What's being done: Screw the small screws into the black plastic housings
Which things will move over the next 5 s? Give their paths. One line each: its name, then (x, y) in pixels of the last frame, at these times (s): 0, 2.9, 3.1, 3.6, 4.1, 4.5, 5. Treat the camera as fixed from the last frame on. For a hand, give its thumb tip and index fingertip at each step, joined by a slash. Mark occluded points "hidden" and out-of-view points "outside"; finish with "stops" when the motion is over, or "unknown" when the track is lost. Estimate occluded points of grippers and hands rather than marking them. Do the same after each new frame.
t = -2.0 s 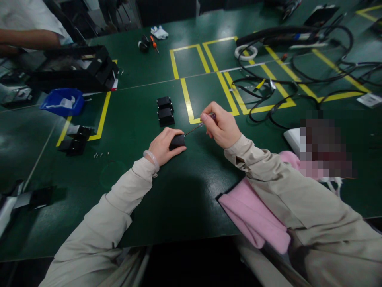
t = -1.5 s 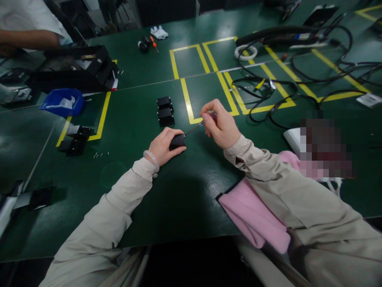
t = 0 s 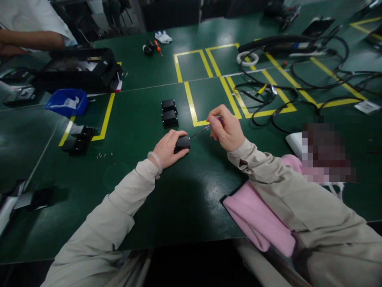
small screwdriver: (208, 127) (190, 124) (189, 126) (189, 125) (191, 123) (192, 121) (205, 124)
right hand: (209, 116)/(209, 122) (181, 117)/(182, 119) (181, 118)/(182, 120) (181, 118)/(182, 119) (180, 117)/(183, 116) (184, 116)/(187, 117) (202, 115)/(205, 119)

